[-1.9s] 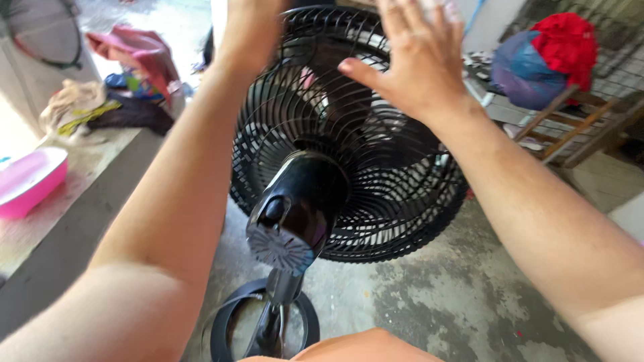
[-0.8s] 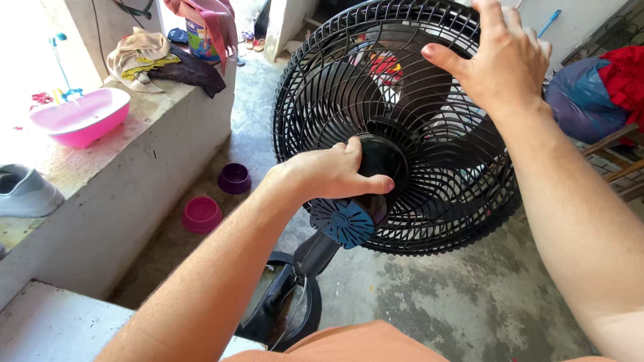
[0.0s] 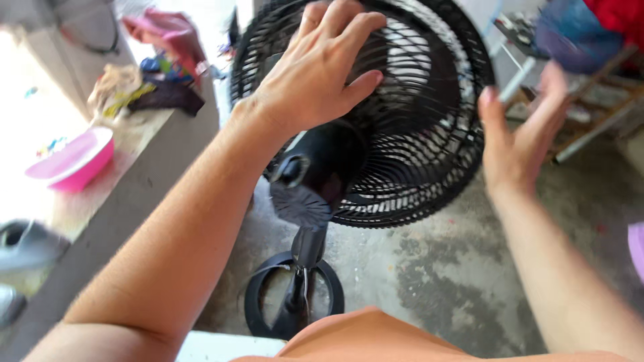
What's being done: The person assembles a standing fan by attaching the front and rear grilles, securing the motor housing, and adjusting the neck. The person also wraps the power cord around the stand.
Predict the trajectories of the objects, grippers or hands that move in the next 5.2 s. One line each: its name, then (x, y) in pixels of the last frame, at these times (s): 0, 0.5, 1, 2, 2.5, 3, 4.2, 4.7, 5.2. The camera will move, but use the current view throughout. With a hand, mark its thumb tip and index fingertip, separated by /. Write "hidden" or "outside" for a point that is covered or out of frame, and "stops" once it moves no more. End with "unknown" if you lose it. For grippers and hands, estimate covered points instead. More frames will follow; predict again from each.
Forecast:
black standing fan: (337, 146) (351, 153) (361, 149) (348, 151) (352, 151) (350, 147) (359, 151) (318, 142) (318, 139)
left hand: (374, 80)/(379, 20) (447, 144)/(510, 93) (451, 142)/(489, 105) (437, 141)/(485, 92) (443, 145)/(474, 92) outside unknown
right hand: (482, 104)/(546, 70) (428, 155)/(494, 122) (436, 149)/(488, 123) (461, 154)/(484, 126) (443, 149)/(477, 128) (397, 68)/outside (372, 94)/(383, 75) (245, 43)/outside (204, 45)/(211, 1)

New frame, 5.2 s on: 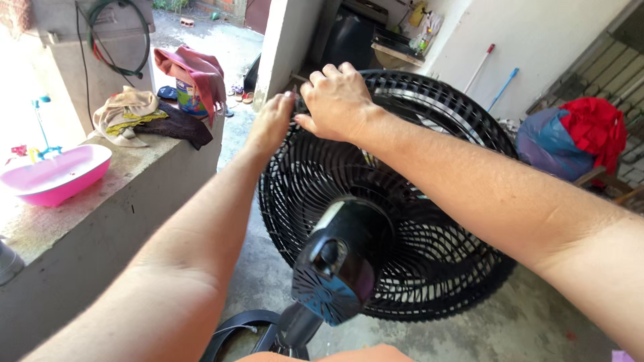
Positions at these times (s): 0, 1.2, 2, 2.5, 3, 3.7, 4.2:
black standing fan: (367, 221) (372, 222) (382, 248) (416, 275) (413, 271) (393, 275) (391, 281)
left hand: (287, 95)/(290, 96) (248, 192)/(266, 194) (316, 286)/(320, 246) (332, 289)/(336, 269) (335, 282)/(334, 271) (337, 255)/(343, 269) (338, 255)/(343, 270)
right hand: (299, 125)/(316, 94) (279, 135)/(305, 91) (338, 310)/(344, 254) (336, 325)/(354, 263) (339, 327)/(362, 266) (333, 339)/outside (335, 337)/outside

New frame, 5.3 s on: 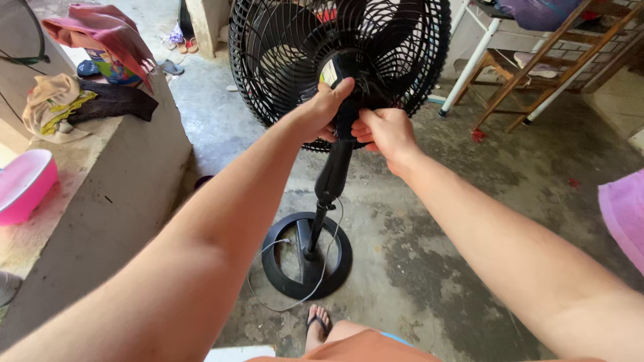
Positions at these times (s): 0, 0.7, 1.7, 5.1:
black standing fan: (342, 80) (352, 62) (308, 61) (304, 71)
left hand: (350, 80)/(337, 99) (335, 76)/(345, 60) (366, 81)/(376, 82) outside
right hand: (364, 106)/(357, 125) (371, 89)/(355, 89) (357, 102)/(353, 108) (354, 112)/(355, 121)

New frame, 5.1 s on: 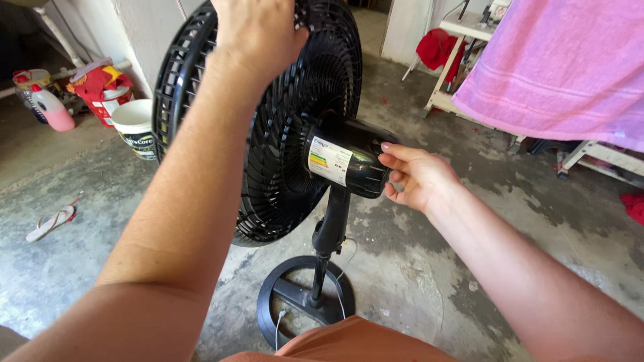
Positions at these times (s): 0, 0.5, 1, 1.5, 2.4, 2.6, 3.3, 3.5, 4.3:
black standing fan: (307, 146) (302, 145) (297, 134) (296, 133) (294, 140) (296, 137) (296, 138) (300, 135) (301, 130)
left hand: (298, 35)/outside (300, 39)/outside (276, 55)/outside (280, 54)/outside (271, 50)/outside (273, 54)/outside (276, 52)/outside (274, 47)/outside (286, 31)/outside
right hand: (387, 146)/(391, 151) (386, 143)/(390, 150) (380, 129)/(384, 134) (379, 123)/(381, 127) (369, 129)/(371, 135) (370, 130)/(373, 136) (386, 127)/(386, 126) (390, 127)/(390, 128) (392, 131)/(392, 136)

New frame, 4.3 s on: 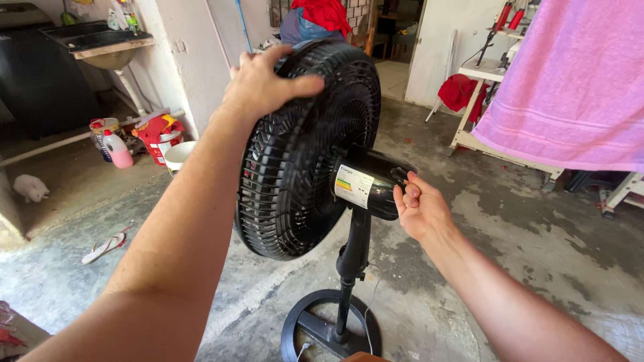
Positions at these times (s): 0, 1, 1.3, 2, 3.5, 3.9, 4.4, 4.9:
black standing fan: (327, 171) (310, 175) (308, 170) (315, 168) (318, 172) (322, 181) (322, 198) (320, 191)
left hand: (320, 91)/(289, 47) (317, 139)/(317, 98) (362, 203)/(367, 154) (359, 207)/(372, 158) (370, 193)/(379, 150) (356, 213)/(372, 180) (289, 154)/(278, 118) (290, 168)/(224, 109)
right hand: (412, 175)/(411, 180) (406, 161)/(423, 165) (389, 166)/(394, 166) (403, 168)/(399, 164) (410, 173)/(416, 166) (406, 242)/(404, 239) (391, 186)/(412, 157) (365, 211)/(378, 158)

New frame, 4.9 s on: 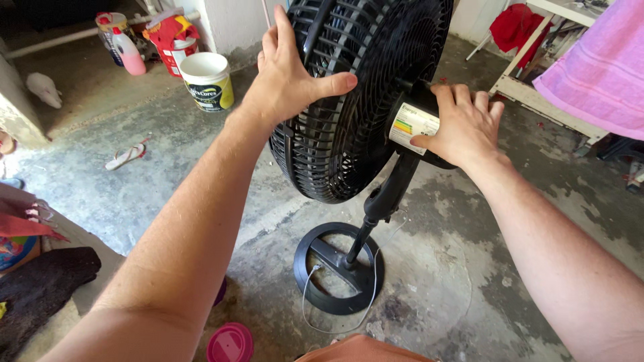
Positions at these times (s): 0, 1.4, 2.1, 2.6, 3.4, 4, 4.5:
black standing fan: (372, 121) (378, 104) (376, 109) (376, 113) (423, 84) (455, 82) (442, 74)
left hand: (350, 88)/(277, 6) (343, 177)/(308, 175) (348, 183)/(319, 172) (345, 193)/(325, 181) (473, 59)/(481, 43) (461, 55)/(460, 37) (438, 39)/(434, 17)
right hand: (414, 148)/(439, 90) (386, 163)/(343, 146) (389, 156)/(351, 144) (386, 161)/(352, 171) (478, 67)/(467, 71) (446, 52)/(438, 59) (445, 21)/(438, 25)

